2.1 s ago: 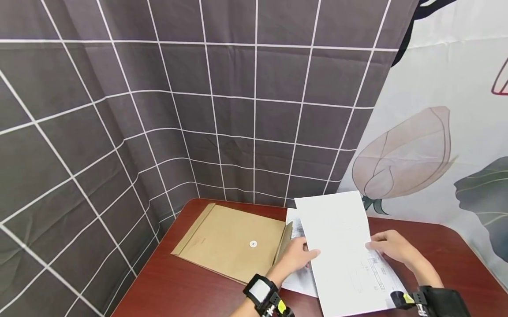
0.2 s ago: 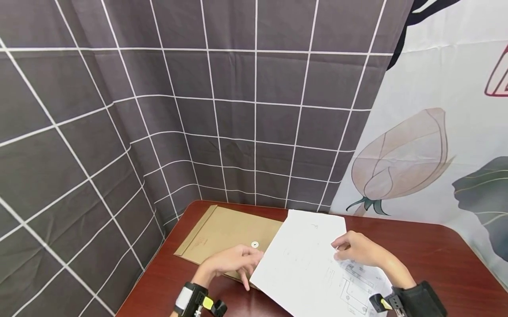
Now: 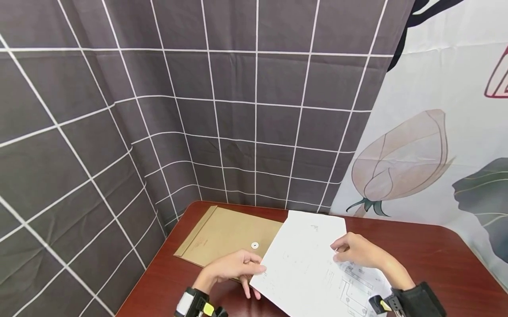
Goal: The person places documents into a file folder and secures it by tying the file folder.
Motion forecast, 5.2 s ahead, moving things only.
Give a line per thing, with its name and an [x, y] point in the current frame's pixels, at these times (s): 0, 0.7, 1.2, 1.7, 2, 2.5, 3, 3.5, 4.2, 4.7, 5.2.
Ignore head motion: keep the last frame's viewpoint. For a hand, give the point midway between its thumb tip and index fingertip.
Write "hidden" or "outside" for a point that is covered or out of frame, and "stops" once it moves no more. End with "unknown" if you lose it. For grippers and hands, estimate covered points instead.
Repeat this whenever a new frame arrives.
white paper sheet with printed drawings: [317, 271] [309, 260] [302, 253] [305, 252] [316, 242] [321, 240] [326, 242] [335, 239] [331, 265] [323, 267] [316, 259]
left hand: [267, 278] [255, 271] [251, 266] [253, 267] [252, 264] [274, 281] [280, 277] [274, 268] stops
right hand: [337, 256] [345, 248] [355, 232] [356, 224] [368, 220] [376, 221] [381, 224] [393, 229] [385, 247] [374, 251] [364, 241]

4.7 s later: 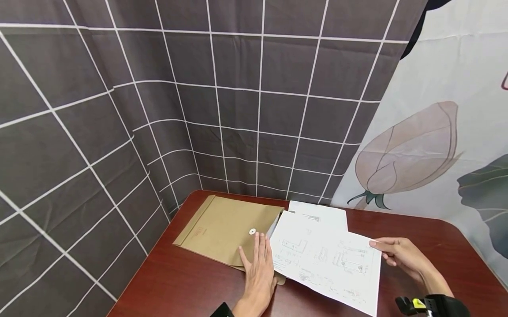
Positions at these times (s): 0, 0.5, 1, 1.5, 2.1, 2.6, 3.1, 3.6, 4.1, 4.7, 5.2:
white paper sheet with printed drawings: [323, 259] [316, 251] [303, 246] [302, 244] [300, 244] [296, 243] [294, 242] [295, 245] [292, 244] [288, 243] [285, 242]
right hand: [375, 245] [366, 234] [350, 229] [339, 224] [329, 221] [321, 218] [316, 219] [320, 221] [312, 217] [304, 215] [299, 214]

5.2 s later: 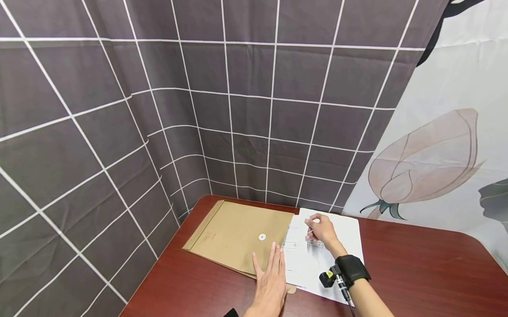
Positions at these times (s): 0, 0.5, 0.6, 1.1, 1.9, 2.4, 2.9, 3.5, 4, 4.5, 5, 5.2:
white paper sheet with printed diagram: [326, 256] [326, 256] [326, 256] [326, 256] [326, 256] [326, 256] [326, 256] [328, 261] [327, 258] [328, 253] [343, 244] [348, 240]
left hand: [289, 271] [288, 270] [288, 271] [289, 271] [288, 269] [289, 265] [301, 254] [304, 246] [304, 246] [305, 245] [320, 238] [325, 234]
right hand: [310, 222] [303, 224] [302, 224] [297, 227] [287, 235] [323, 224] [356, 234] [364, 250] [360, 254] [362, 251] [375, 241] [381, 238]

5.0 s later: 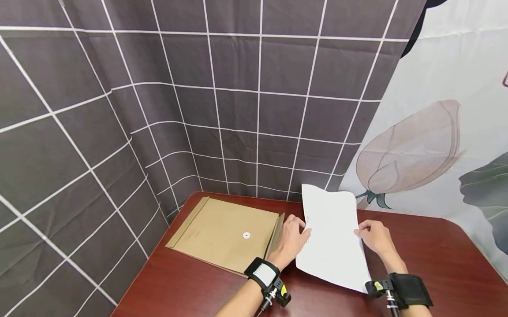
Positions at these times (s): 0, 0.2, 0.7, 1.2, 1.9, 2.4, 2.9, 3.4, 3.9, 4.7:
white paper sheet with printed diagram: [332, 238] [337, 233] [340, 227] [336, 216] [333, 233] [327, 239] [327, 241] [320, 232] [312, 227] [311, 228]
left hand: [311, 232] [315, 227] [316, 224] [311, 221] [293, 209] [288, 224] [282, 220] [273, 217] [265, 219] [261, 224]
right hand: [363, 232] [369, 229] [375, 222] [374, 208] [362, 206] [350, 208] [352, 206] [374, 197] [377, 204] [370, 206]

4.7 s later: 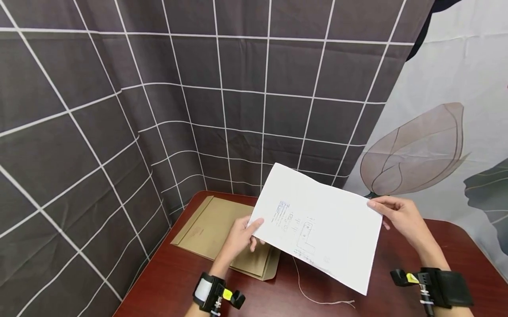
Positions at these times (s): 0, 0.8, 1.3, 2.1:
white paper sheet with printed diagram: [317, 225] [320, 234] [331, 232] [335, 238]
left hand: [265, 224] [263, 246] [273, 269] [277, 274]
right hand: [374, 207] [379, 211] [392, 216] [396, 221]

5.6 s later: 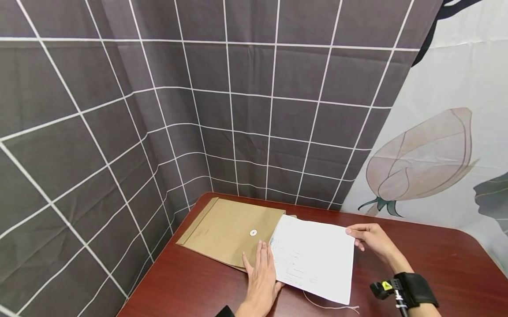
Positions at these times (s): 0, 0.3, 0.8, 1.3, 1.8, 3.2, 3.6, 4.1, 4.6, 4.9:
white paper sheet with printed diagram: [311, 257] [308, 255] [306, 254] [305, 256] [306, 254] [299, 247] [296, 246] [292, 246] stops
right hand: [351, 232] [345, 229] [340, 226] [341, 234] [343, 238] [327, 232] [322, 230] [314, 228] [309, 227] [309, 229]

